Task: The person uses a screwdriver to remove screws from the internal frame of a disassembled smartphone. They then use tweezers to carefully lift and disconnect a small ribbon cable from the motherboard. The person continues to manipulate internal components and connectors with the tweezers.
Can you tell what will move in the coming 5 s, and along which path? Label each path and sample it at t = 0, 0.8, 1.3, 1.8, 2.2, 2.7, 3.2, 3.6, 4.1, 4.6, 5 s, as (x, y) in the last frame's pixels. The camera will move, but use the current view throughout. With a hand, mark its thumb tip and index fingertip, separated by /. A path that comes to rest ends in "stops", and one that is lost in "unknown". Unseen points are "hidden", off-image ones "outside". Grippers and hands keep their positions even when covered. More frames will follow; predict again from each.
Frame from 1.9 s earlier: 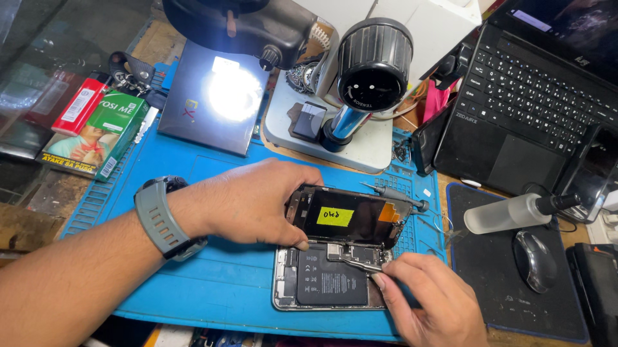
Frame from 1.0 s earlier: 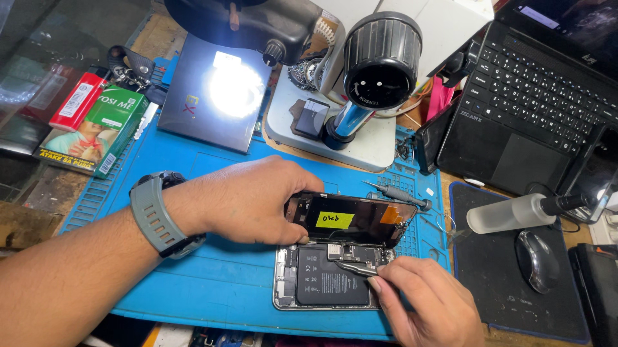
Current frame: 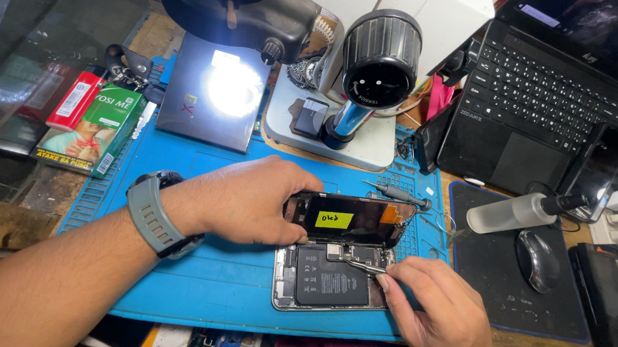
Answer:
curved metal tweezers: (373, 269) (372, 271) (372, 272) (373, 274) (372, 273) (372, 273) (372, 273) (373, 276) (358, 305) (402, 277) (391, 295)
right hand: (383, 279)/(394, 269) (383, 280)/(392, 270) (379, 282)/(390, 273) (377, 283)/(389, 275) (377, 283)/(389, 275) (377, 284)/(389, 274) (377, 284)/(389, 276) (373, 287)/(385, 262) (333, 331)/(349, 262) (404, 286)/(409, 269) (384, 297)/(392, 269)

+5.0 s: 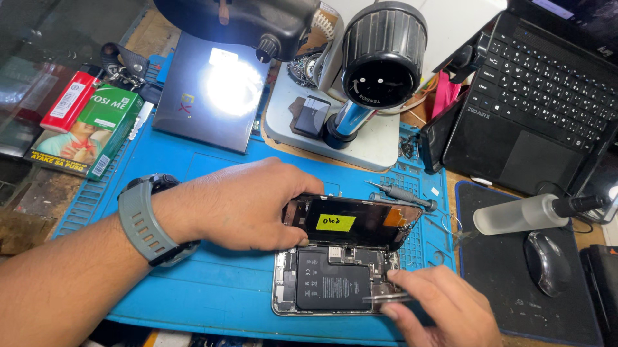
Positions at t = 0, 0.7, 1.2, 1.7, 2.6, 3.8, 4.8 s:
curved metal tweezers: (394, 298) (385, 266) (385, 269) (392, 268) (391, 324) (375, 312) (386, 307)
left hand: (300, 242)/(304, 219) (303, 243)/(305, 219) (304, 241)/(304, 218) (303, 241)/(307, 213) stops
right hand: (387, 300)/(396, 272) (393, 276)/(398, 258) (394, 276)/(397, 260) (401, 275)/(406, 259) (378, 321)/(383, 294) (363, 305)/(364, 264) (361, 302)/(366, 267)

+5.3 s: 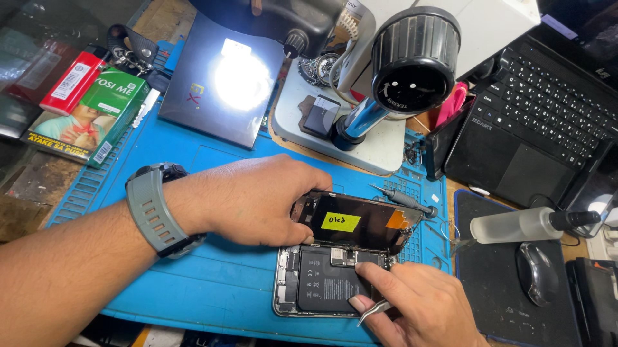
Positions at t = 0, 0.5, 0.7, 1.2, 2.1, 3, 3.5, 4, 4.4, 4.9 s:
curved metal tweezers: (379, 307) (385, 308) (383, 306) (373, 301) (377, 277) (400, 257) (403, 265) (441, 280) (451, 287) (465, 298)
left hand: (304, 239)/(314, 210) (304, 238)/(315, 207) (304, 238)/(314, 209) (304, 241)/(315, 208) (302, 238)/(313, 209) (304, 239)/(315, 210) (304, 240)/(317, 211) (307, 241)/(321, 209) (318, 234)/(339, 206) (315, 286)/(372, 211)
right hand: (357, 301)/(363, 268) (357, 299)/(366, 267) (359, 293)/(367, 268) (354, 282)/(356, 266) (368, 284)/(353, 269) (375, 271)/(383, 254) (404, 274)/(411, 256) (438, 288)/(446, 274) (413, 289)/(420, 277) (356, 279)/(362, 268)

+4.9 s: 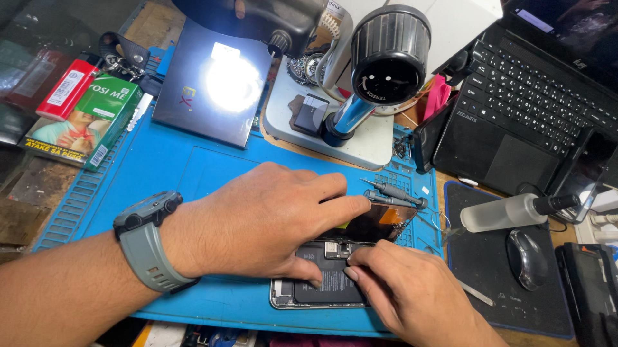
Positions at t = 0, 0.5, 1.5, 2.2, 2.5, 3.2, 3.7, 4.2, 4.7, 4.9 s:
smartphone display panel with yellow sticker: (362, 222) (360, 221) (362, 226) (365, 236) (364, 243) (362, 232) (360, 234) stops
wooden drawer: (290, 340) (290, 340) (290, 340) outside outside outside stops
pink cloth: (314, 342) (314, 342) (314, 342) (314, 342) (314, 342) (314, 342) (314, 342) outside outside outside
left hand: (312, 283)/(365, 207) (310, 287)/(363, 206) (312, 291)/(362, 207) (315, 298)/(352, 217) (320, 296)/(362, 223) (318, 282)/(360, 210) (317, 284)/(358, 212) (316, 286)/(358, 214) stops
right hand: (352, 274)/(357, 263) (347, 275)/(348, 262) (348, 338)/(360, 329) outside outside outside outside/(401, 337) (371, 339)/(380, 334) outside outside/(418, 340)

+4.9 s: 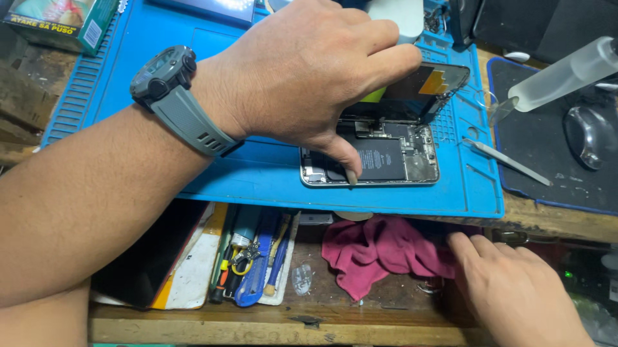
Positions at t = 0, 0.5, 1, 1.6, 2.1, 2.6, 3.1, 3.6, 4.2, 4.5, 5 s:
smartphone display panel with yellow sticker: (402, 94) (400, 99) (399, 100) (399, 96) (407, 82) (411, 78) (403, 77) (392, 81) (390, 84) (389, 83) (382, 79)
pink cloth: (386, 253) (392, 246) (404, 247) (425, 245) (425, 245) (425, 245) hidden hidden hidden hidden hidden
small thin pry pick: (302, 280) (302, 280) (302, 280) (302, 280) (303, 279) (336, 219) (388, 123) (374, 124) (369, 127) (366, 123) (365, 119)
left hand: (343, 171)/(401, 65) (341, 175)/(402, 65) (340, 171)/(401, 65) (343, 172)/(396, 64) (345, 171)/(397, 55) (334, 179)/(402, 60) (337, 175)/(389, 65) (345, 137)/(376, 64) (344, 138)/(373, 67) (346, 137)/(375, 66) (346, 165)/(383, 60)
right hand: (467, 272)/(456, 241) (373, 292)/(353, 254) (346, 289)/(332, 256) (299, 298)/(297, 268) (314, 290)/(302, 266) (370, 268)/(352, 266) (402, 145)/(396, 128) (396, 146)/(385, 128) (400, 147)/(379, 129) (399, 154)/(375, 133) (391, 138)/(367, 124)

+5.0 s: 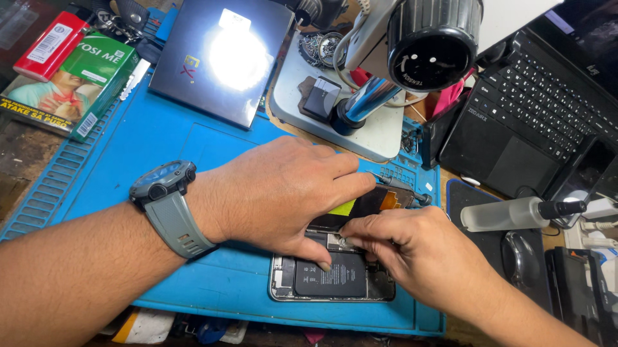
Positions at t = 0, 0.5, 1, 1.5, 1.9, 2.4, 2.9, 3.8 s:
left hand: (324, 270)/(364, 191) (318, 272)/(361, 189) (318, 272)/(358, 190) (319, 272)/(358, 189) (318, 271)/(355, 188) (319, 272)/(359, 187) (318, 275)/(353, 189) (319, 275)/(351, 187)
right hand: (365, 245)/(345, 230) (359, 240)/(346, 238) (365, 243)/(351, 242) (363, 244)/(351, 243) (372, 247)/(356, 236) (372, 262)/(351, 246) (363, 241)/(345, 235) (360, 244)/(341, 241)

